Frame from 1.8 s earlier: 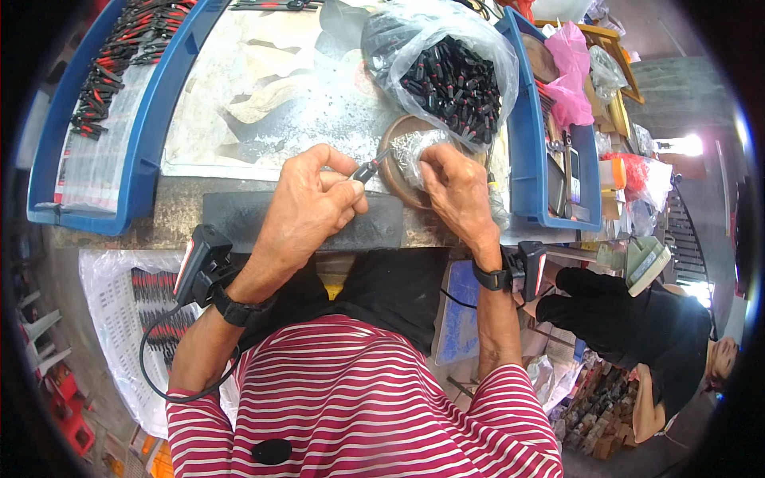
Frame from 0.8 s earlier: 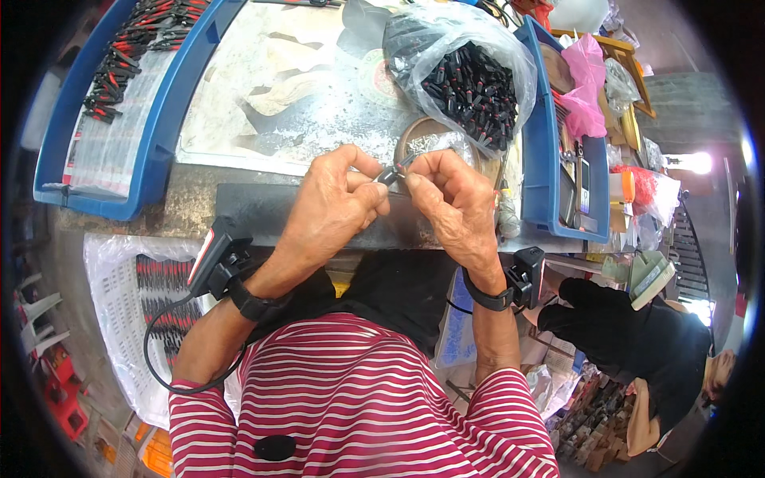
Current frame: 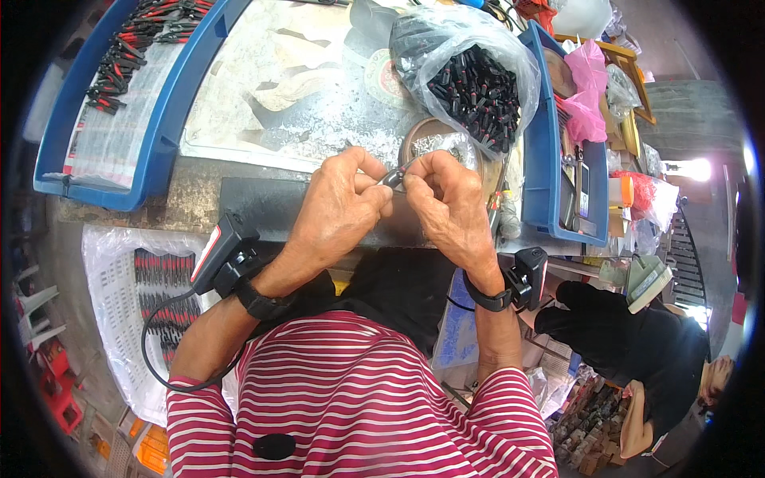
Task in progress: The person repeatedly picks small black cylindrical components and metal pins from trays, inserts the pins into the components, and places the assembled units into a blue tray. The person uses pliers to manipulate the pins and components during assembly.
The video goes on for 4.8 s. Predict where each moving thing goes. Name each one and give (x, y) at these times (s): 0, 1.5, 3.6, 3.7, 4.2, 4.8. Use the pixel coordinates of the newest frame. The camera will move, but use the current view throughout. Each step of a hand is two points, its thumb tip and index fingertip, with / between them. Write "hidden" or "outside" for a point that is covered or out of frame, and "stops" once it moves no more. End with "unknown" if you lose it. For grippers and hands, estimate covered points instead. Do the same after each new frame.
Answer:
black and red drawing compass: (391, 179) hidden (370, 240) (370, 239) (378, 233) (377, 224)
tiny metal pin: (403, 176) hidden (402, 216) (403, 216) (399, 212) (396, 210)
left hand: (385, 191)/(383, 183) (401, 192)/(389, 201) (397, 214)/(383, 222) (397, 214)/(382, 221) (398, 214)/(387, 218) (387, 212)/(382, 219)
right hand: (411, 177)/(414, 181) (408, 179)/(396, 182) (414, 207)/(404, 209) (414, 207)/(403, 209) (410, 203)/(398, 202) (404, 202)/(394, 199)

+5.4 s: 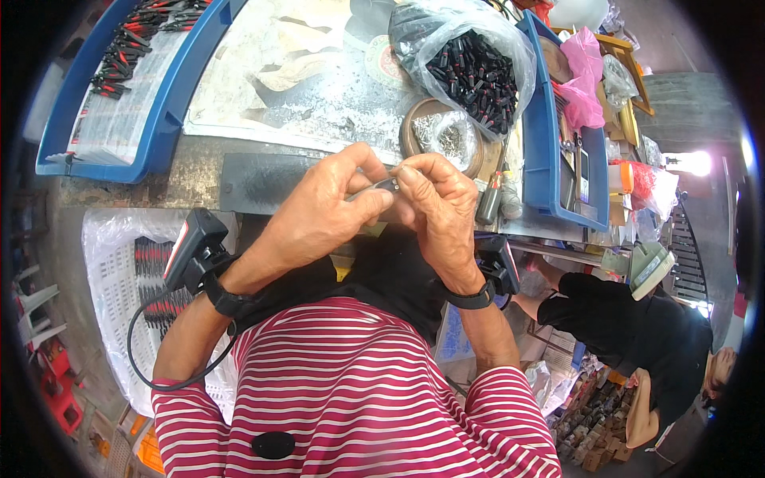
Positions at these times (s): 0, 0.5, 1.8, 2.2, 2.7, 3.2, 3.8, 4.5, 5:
black and red drawing compass: (377, 188) (381, 198) (386, 205) (381, 210) (377, 215) (372, 215) (350, 138) (320, 106) (297, 86)
left hand: (390, 194)/(384, 185) (379, 207)/(378, 196) (399, 182)/(387, 200) (395, 190)/(387, 202) (392, 193)/(383, 204) (397, 188)/(383, 200) (346, 143)/(345, 131) (303, 99)/(322, 81) (170, 25)/outside
right hand: (405, 169)/(395, 173) (407, 180)/(401, 187) (402, 179)/(398, 184) (404, 183)/(399, 188) (403, 187)/(396, 192) (405, 182)/(397, 187) (390, 144)/(381, 114) (336, 117)/(332, 95) (343, 90)/(344, 70)

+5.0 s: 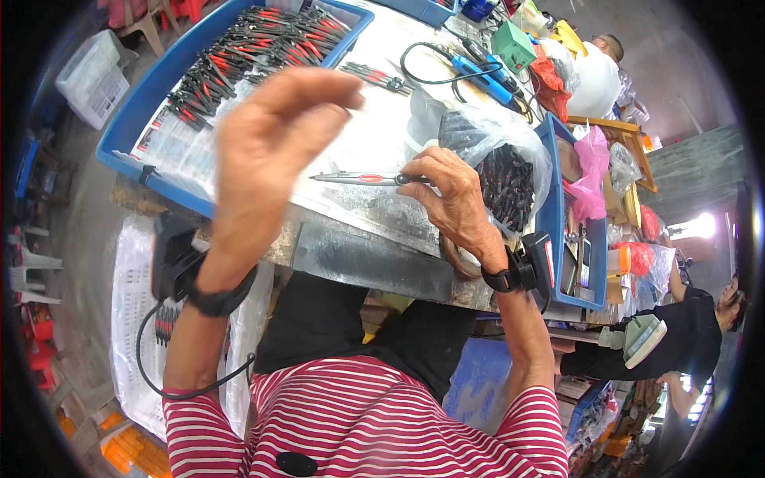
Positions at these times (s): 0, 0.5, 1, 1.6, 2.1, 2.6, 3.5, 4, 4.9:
black and red drawing compass: (371, 179) (380, 140) (374, 120) (373, 101) (368, 86) stops
right hand: (406, 189)/(410, 175) (411, 154)/(418, 145) (404, 136)/(409, 126) (397, 116)/(403, 111) (392, 101)/(397, 96) (397, 101)/(405, 96) (400, 97)/(410, 93) (464, 191)/(469, 180) (551, 254)/(550, 255)

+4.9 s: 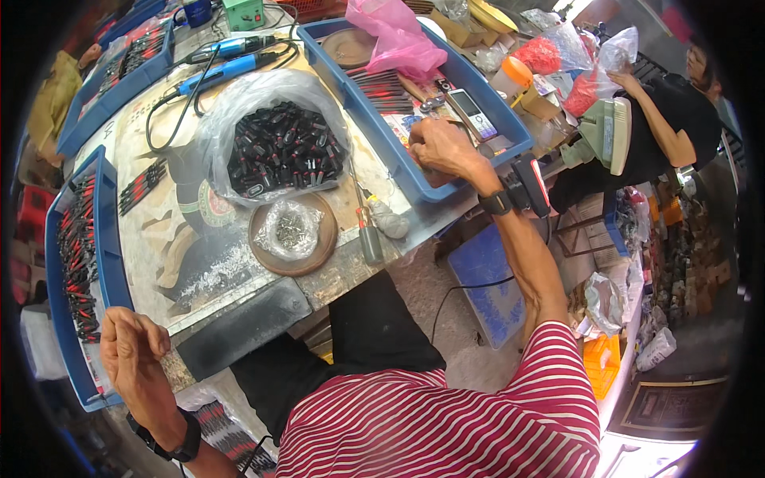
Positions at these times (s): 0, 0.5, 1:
left hand: (121, 321)/(134, 323) (97, 324)/(110, 333) (86, 297)/(92, 298)

